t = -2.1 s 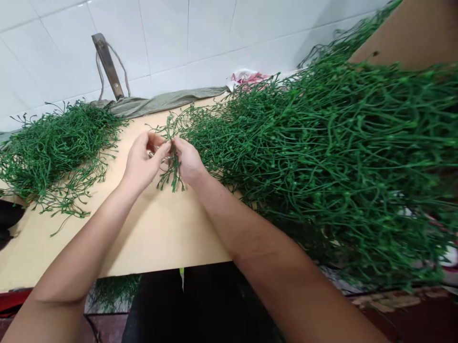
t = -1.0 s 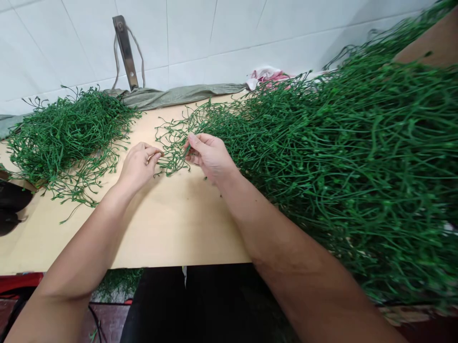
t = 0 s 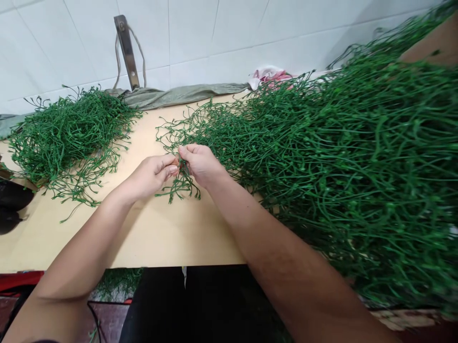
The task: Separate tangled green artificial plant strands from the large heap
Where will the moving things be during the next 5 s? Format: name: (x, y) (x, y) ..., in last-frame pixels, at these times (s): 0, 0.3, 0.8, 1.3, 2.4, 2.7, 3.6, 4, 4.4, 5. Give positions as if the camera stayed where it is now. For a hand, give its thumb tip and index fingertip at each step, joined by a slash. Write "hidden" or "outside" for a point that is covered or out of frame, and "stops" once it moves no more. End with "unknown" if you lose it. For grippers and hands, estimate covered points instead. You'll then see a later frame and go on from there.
small bunch of green plastic strands: (181, 179) (185, 174) (184, 182) (182, 175) (184, 175) (186, 178) (189, 180) (194, 187) (189, 189) (178, 167)
left hand: (176, 170)/(171, 178) (180, 164)/(175, 173) (180, 178)/(171, 186) (181, 140)/(178, 157) (181, 170)/(175, 179) (180, 179)/(172, 188) (187, 176)/(184, 183) (193, 180)/(181, 193) (198, 185)/(176, 197) (164, 152)/(159, 166)
right hand: (172, 146)/(180, 158) (176, 141)/(183, 155) (173, 153)/(183, 161) (172, 141)/(181, 156) (183, 135)/(185, 147) (187, 127)/(193, 145) (185, 128)/(193, 147) (183, 129)/(192, 148) (178, 133)/(187, 147) (200, 120)/(203, 140)

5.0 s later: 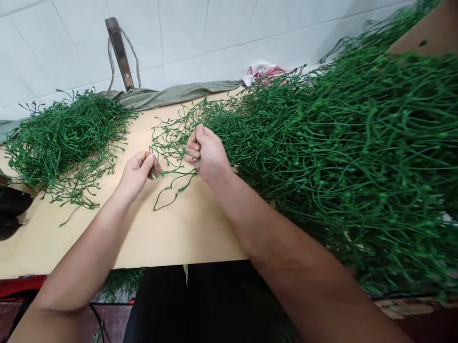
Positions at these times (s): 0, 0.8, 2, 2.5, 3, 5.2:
small bunch of green plastic strands: (174, 167) (169, 161) (177, 159) (169, 165) (167, 164) (165, 163)
left hand: (159, 152)/(155, 166) (170, 166)/(166, 171) (149, 153)/(151, 160) (170, 160)/(165, 175) (167, 163)/(170, 166) (168, 165)/(169, 160)
right hand: (192, 118)/(197, 138) (163, 147)/(172, 150) (175, 139)/(185, 145) (165, 155)/(172, 158) (179, 125)/(195, 144) (161, 152)/(171, 165)

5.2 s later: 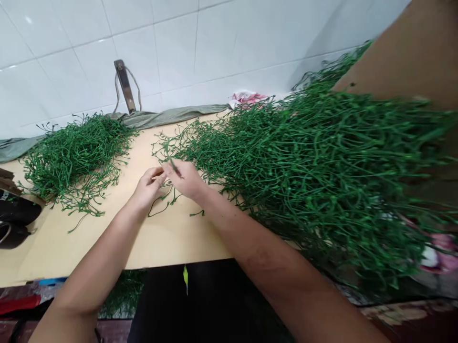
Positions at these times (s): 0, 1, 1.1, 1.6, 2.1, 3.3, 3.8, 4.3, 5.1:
small bunch of green plastic strands: (166, 174) (81, 318) (81, 316) (67, 294) hidden hidden hidden hidden hidden
tangled green plastic sprig: hidden hidden hidden hidden hidden (152, 171) (158, 175) stops
left hand: (169, 176)/(170, 172) (85, 318)/(80, 339) (87, 309)/(82, 328) (72, 297)/(76, 296) (77, 307)/(88, 305) (139, 170)/(143, 168) (154, 181)/(154, 183) (154, 176)/(157, 177) (150, 177)/(152, 180)
right hand: (163, 165)/(171, 176) (196, 219)/(193, 204) (194, 203)/(194, 191) (164, 221)/(162, 206) (180, 192)/(185, 179) (172, 182)/(174, 177) (166, 164)/(160, 162) (162, 175)/(158, 169) (166, 171)/(170, 177)

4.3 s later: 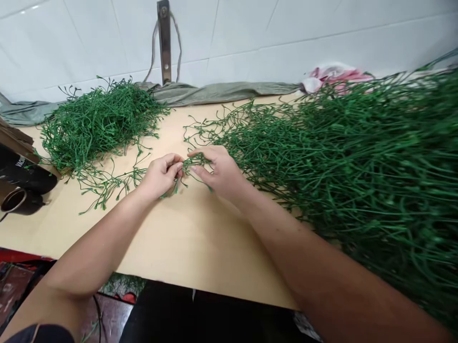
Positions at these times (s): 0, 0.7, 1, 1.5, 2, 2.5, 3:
tangled green plastic sprig: (190, 167) (190, 167) (184, 168) (183, 167) (183, 158) (189, 165) (191, 167)
left hand: (182, 166)/(185, 167) (174, 165)/(176, 169) (174, 165)/(176, 168) (173, 162)/(174, 165) (172, 160)/(173, 164) (185, 162)/(187, 166) (182, 162)/(182, 169)
right hand: (192, 166)/(189, 158) (200, 162)/(203, 171) (193, 168)/(195, 177) (194, 163)/(201, 177) (277, 126)/(298, 114) (195, 165)/(197, 162) (201, 157)/(202, 171)

